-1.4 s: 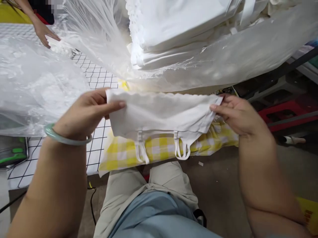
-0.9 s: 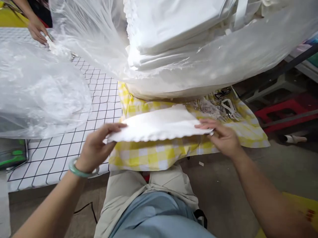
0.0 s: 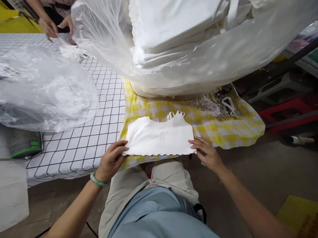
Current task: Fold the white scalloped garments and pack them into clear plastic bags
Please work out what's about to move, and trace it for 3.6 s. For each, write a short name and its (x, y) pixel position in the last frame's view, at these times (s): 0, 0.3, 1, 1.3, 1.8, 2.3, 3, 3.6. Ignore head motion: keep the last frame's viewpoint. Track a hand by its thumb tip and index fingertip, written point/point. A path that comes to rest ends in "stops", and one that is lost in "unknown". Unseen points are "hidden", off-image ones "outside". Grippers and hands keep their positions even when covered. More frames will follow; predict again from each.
white scalloped garment: (160, 138) (163, 132) hidden hidden hidden outside outside outside
left hand: (123, 153)/(128, 150) (114, 129)/(114, 128) unknown
right hand: (197, 150)/(192, 148) (206, 125)/(206, 121) unknown

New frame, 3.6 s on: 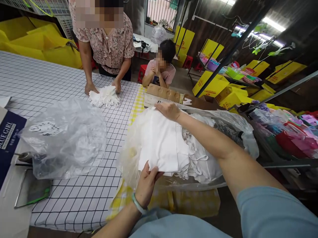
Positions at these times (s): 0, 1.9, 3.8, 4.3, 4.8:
white scalloped garment: (161, 142) hidden (148, 155) stops
brown cardboard pattern with writing: hidden hidden hidden (175, 135) (181, 133)
yellow checkered cloth: (179, 200) (190, 199) (152, 192) stops
left hand: (159, 165)/(158, 159) (245, 214)/(242, 205) (156, 142)/(138, 125) (126, 93)/(126, 102) (138, 112)/(138, 112)
right hand: (156, 108)/(155, 106) (221, 202)/(219, 199) unknown

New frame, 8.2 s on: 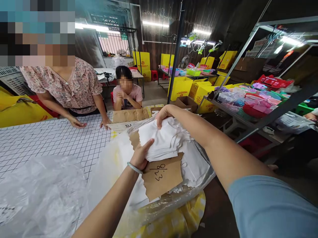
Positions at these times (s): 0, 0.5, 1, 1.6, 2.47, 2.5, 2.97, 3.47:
stack of folded white garments: (160, 139) (163, 138) (161, 138) (162, 137) (166, 133) (167, 133) (167, 130) (166, 134)
left hand: (155, 138)/(154, 132) (165, 153)/(161, 131) (164, 153)/(156, 128) (165, 151)/(165, 128) (163, 150)/(166, 125) (163, 149)/(166, 125) (163, 145)/(162, 123) (166, 149)/(162, 124)
right hand: (160, 129)/(158, 126) (158, 122)/(154, 120) (156, 126)/(153, 121) (179, 138)/(170, 127) (178, 180)/(170, 176) (178, 180)/(170, 176) (181, 181)/(171, 176) (177, 186)/(171, 172)

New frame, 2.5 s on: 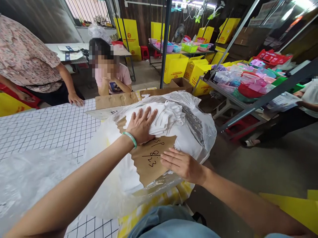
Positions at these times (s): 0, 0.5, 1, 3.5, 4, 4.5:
stack of folded white garments: (158, 119) (158, 116) (158, 120) (152, 117) stops
empty clear plastic bag: (32, 182) (32, 182) (32, 182) hidden hidden outside
right hand: (170, 166)/(162, 163) (173, 167)/(163, 164) (169, 174)/(163, 161) (119, 235)/(106, 236) unknown

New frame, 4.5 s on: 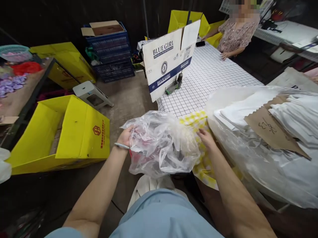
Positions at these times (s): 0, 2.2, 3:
empty clear plastic bag: (161, 144) hidden outside
left hand: (138, 127)/(141, 127) (30, 174)/(9, 199) outside

